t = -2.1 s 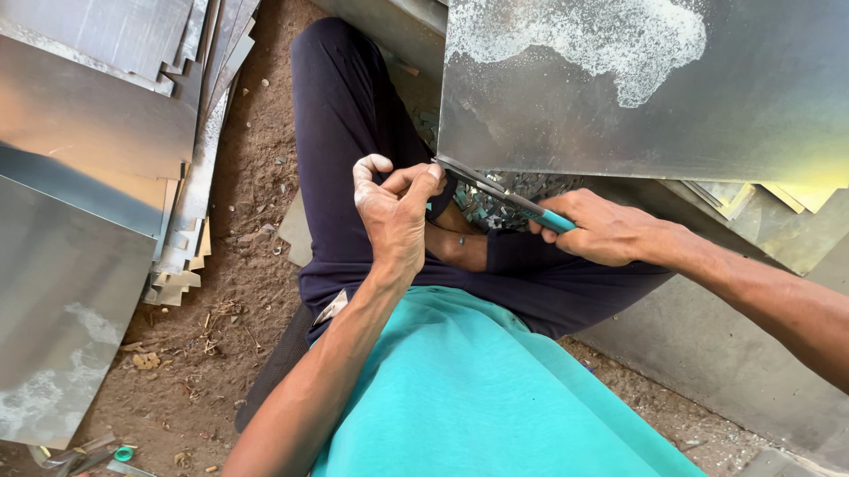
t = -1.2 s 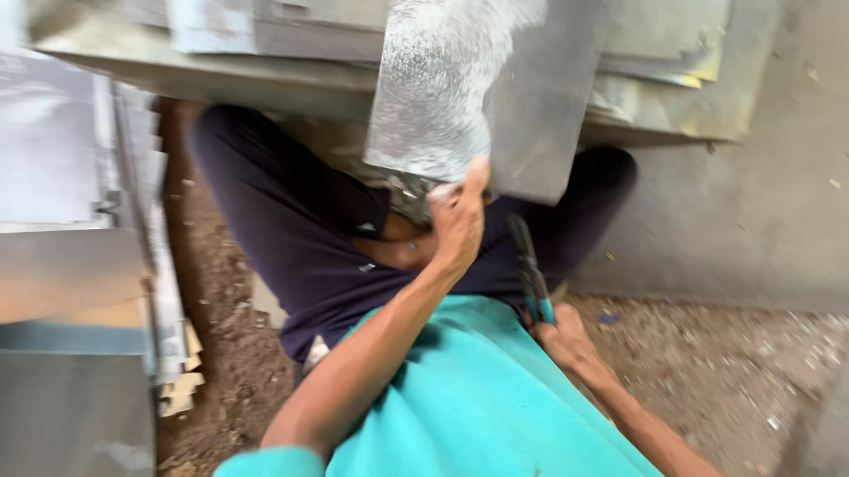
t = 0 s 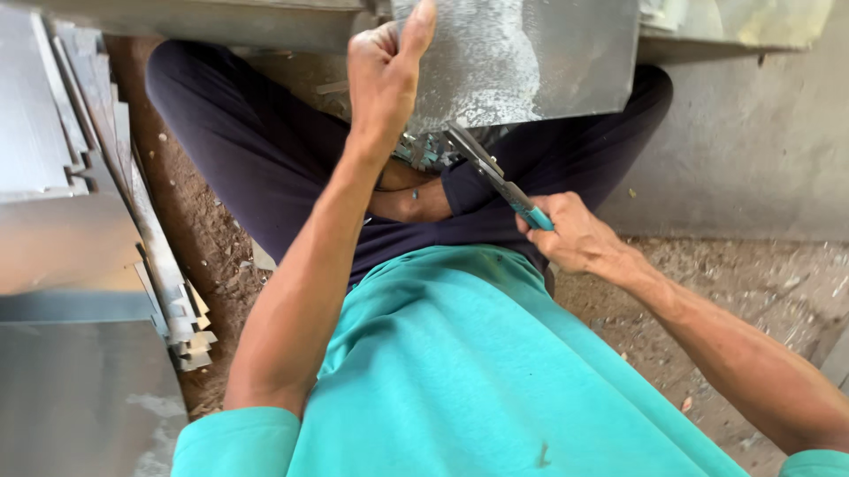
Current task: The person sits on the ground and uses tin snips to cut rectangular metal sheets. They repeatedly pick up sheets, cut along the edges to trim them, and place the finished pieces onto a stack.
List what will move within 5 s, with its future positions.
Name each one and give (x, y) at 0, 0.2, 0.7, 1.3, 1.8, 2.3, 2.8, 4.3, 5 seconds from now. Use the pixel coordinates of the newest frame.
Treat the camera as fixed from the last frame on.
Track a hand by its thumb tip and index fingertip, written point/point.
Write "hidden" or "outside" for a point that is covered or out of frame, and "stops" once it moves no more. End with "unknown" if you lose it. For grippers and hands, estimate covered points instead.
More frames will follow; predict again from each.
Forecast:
teal-handled tin snips: (504, 186) (541, 202) (561, 197) (548, 195) (503, 213) (496, 208) (513, 221) (572, 207) (556, 217)
metal sheet with white stain: (520, 33) outside outside outside (465, 32) (466, 57) (464, 32) outside outside
left hand: (426, 13)/(413, 73) (450, 61)/(445, 107) (578, 102)/(570, 103) (571, 97)/(560, 102) (449, 161)/(422, 109) (453, 173)/(428, 121) (431, 160)/(416, 151) (565, 139)/(555, 130) (580, 144)/(561, 144)
right hand: (538, 234)/(533, 233) (554, 259)/(534, 243) (539, 252)/(530, 232) (523, 251)/(511, 248) (529, 267)/(498, 233) (521, 261)/(509, 254) (535, 272)/(530, 269) (586, 252)/(590, 245) (553, 260)/(541, 258)

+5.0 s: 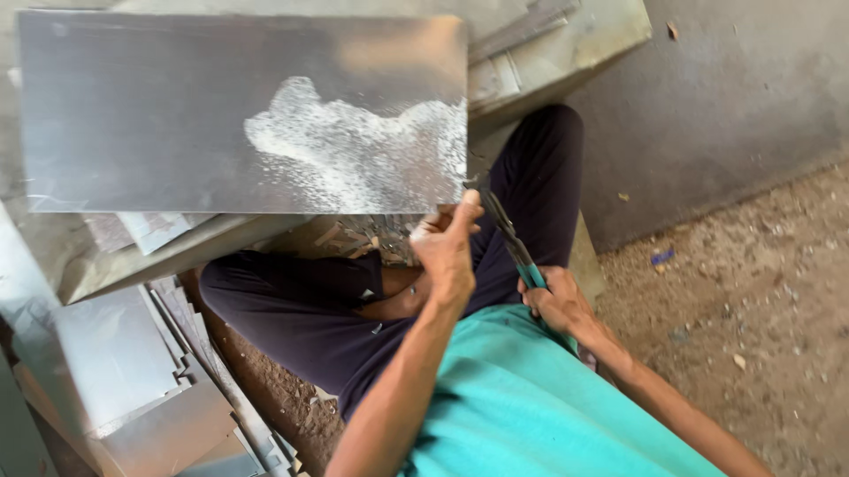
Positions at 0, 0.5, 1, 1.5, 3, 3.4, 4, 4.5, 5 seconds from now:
teal-handled tin snips: (517, 252) (514, 245) (512, 257) (471, 290) (441, 275) (433, 240) (421, 269) (414, 270) (436, 264)
metal sheet with white stain: (245, 115) (242, 120) (276, 94) (276, 94) (276, 94) (276, 94) (299, 133) (322, 158) (290, 197)
left hand: (473, 198)/(465, 201) (468, 198)/(473, 212) (458, 199)/(463, 200) (428, 250)/(472, 273) (323, 263)/(331, 257) (237, 246)/(262, 254) (306, 278)/(311, 271) (321, 278)/(323, 268) (253, 270)/(290, 294)
right hand: (533, 293)/(524, 295) (528, 291)/(518, 292) (517, 299)/(504, 297) (519, 352)/(530, 369) (473, 328)/(460, 330) (455, 295)/(447, 295) (462, 324)/(444, 304) (452, 314)/(441, 303) (475, 297)/(471, 294)

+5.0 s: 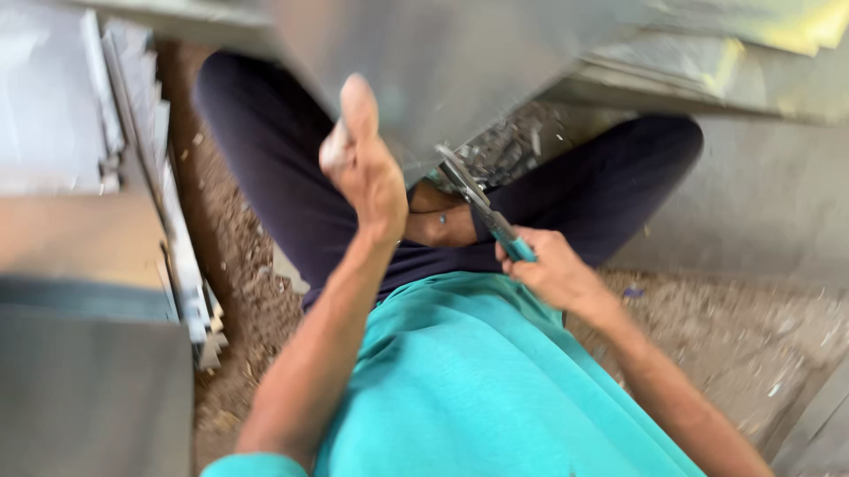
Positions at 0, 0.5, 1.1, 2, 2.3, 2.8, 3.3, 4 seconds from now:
teal-handled tin snips: (491, 215) (533, 214) (534, 209) (519, 220) (517, 202) (512, 212) (477, 197) (523, 217)
metal sheet with white stain: (444, 46) (433, 56) (436, 67) (428, 17) (457, 24) (456, 44) (461, 54) (484, 59)
left hand: (356, 95)/(360, 150) (524, 136)/(526, 133) (526, 139)/(524, 131) (451, 130)/(420, 112) (440, 132)/(420, 111) (422, 183)/(388, 133) (392, 177)/(357, 127) (471, 166)/(437, 123)
right hand: (512, 266)/(504, 260) (518, 271)/(502, 243) (508, 253)/(503, 251) (536, 275)/(519, 255) (535, 268)/(518, 240) (535, 268)/(514, 240) (512, 257)/(487, 236) (539, 285)/(515, 249)

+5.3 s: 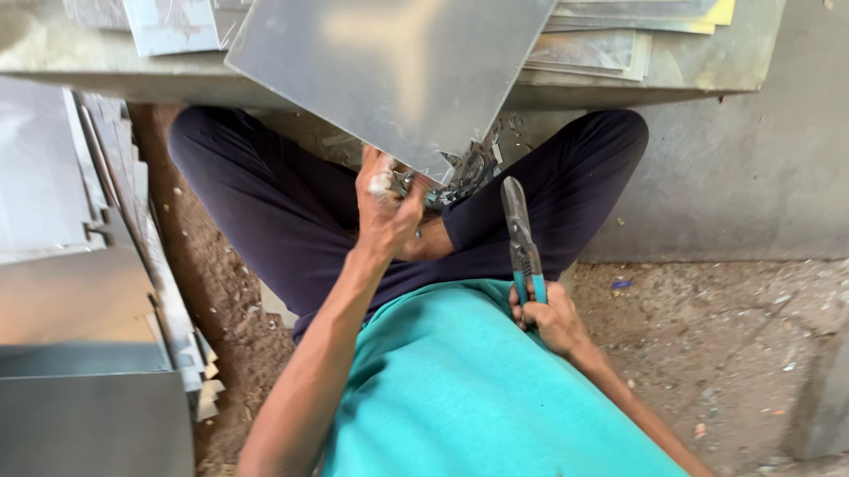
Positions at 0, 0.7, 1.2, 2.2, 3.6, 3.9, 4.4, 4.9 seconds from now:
teal-handled tin snips: (523, 248) (525, 234) (534, 225) (476, 255) (419, 247) (410, 259) (448, 239) (417, 235)
metal sheet with white stain: (398, 53) (481, 33) (488, 40) (489, 93) hidden outside outside outside
left hand: (426, 175)/(417, 149) (522, 165)/(527, 165) (519, 156)/(524, 156) (386, 191)/(384, 176) outside outside outside (145, 20)/outside
right hand: (528, 309)/(514, 302) (516, 298)/(499, 270) (522, 282)/(512, 281) (506, 320)/(483, 297) (449, 310)/(444, 309) (445, 314)/(438, 312) (472, 299)/(462, 297) (448, 303)/(439, 300)

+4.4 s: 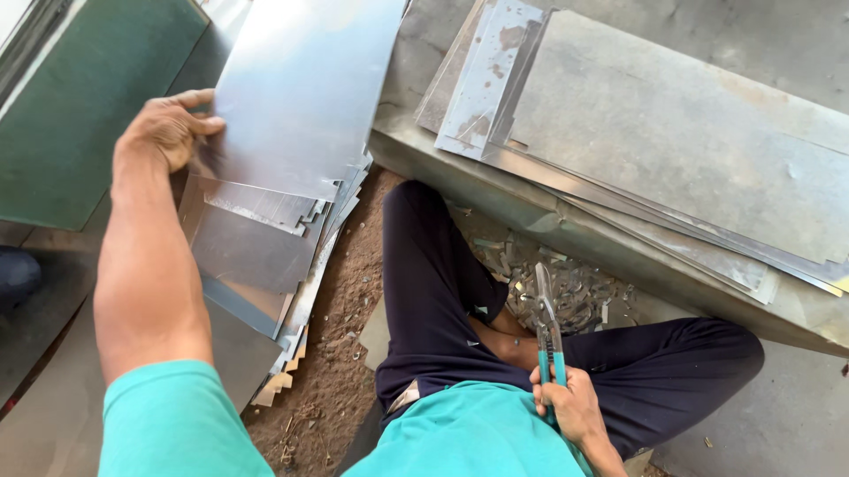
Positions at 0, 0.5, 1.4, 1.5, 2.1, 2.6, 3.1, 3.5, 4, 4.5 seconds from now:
teal-handled tin snips: (548, 329) (529, 309) (565, 335) (557, 333) (538, 332) (536, 325) (550, 317) (584, 334) (601, 324) (555, 314)
metal sheet with white stain: (302, 86) (344, 197) (344, 197) (344, 197) (344, 197) (344, 197) (344, 197) (344, 197) (344, 197) hidden
pale gray notched metal sheet: (690, 139) (690, 139) (557, 137) (466, 112) (312, 79) (300, 94) (329, 78) stops
dark blue-gray metal sheet: hidden hidden (697, 147) (697, 147) (697, 147) (697, 147) (697, 147) (697, 147) (709, 143) (658, 170)
left hand: (216, 122)/(212, 99) (458, 101)/(475, 96) (337, 110)/(338, 111) (245, 96)/(257, 96) (252, 114)/(283, 105) (274, 162)/(244, 161) (537, 118)/(535, 82) (517, 156)/(505, 121) (562, 145)/(537, 95) (501, 213)/(495, 195)
right hand: (544, 388)/(534, 383) (526, 376)/(518, 370) (547, 393)/(538, 383) (546, 391)/(536, 382) (529, 389)/(518, 382) (531, 382)/(521, 375) (544, 375)/(535, 369) (576, 383)/(577, 379) (593, 371)/(584, 361) (581, 368)/(570, 359)

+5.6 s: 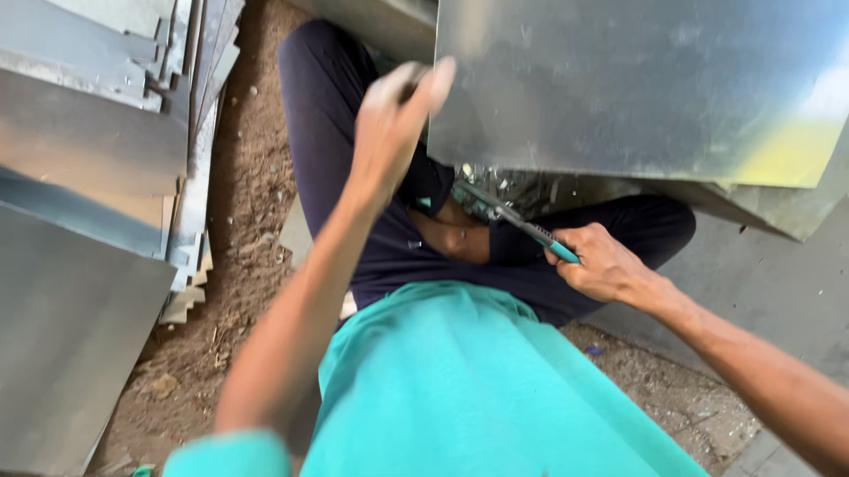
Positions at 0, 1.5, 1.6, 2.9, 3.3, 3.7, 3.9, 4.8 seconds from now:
teal-handled tin snips: (524, 225) (570, 240) (567, 239) (591, 251) (567, 289) (565, 256) (567, 254) (590, 274)
dark blue-gray metal sheet: (637, 73) (644, 142) (646, 144) (561, 66) (617, 132) (611, 136) (614, 138) (619, 66)
left hand: (457, 73)/(432, 102) (557, 122)/(534, 142) (576, 76)/(539, 115) (648, 181)/(636, 182) (565, 187)/(554, 165) (563, 201)/(561, 154) (563, 204)/(563, 157) (627, 190)/(615, 193)
right hand: (567, 262)/(559, 261) (579, 293)/(576, 294) (580, 296)/(577, 296) (554, 298)/(543, 289) (570, 343)/(549, 311) (574, 319)/(551, 274) (573, 312)/(561, 296) (556, 321)/(550, 296)

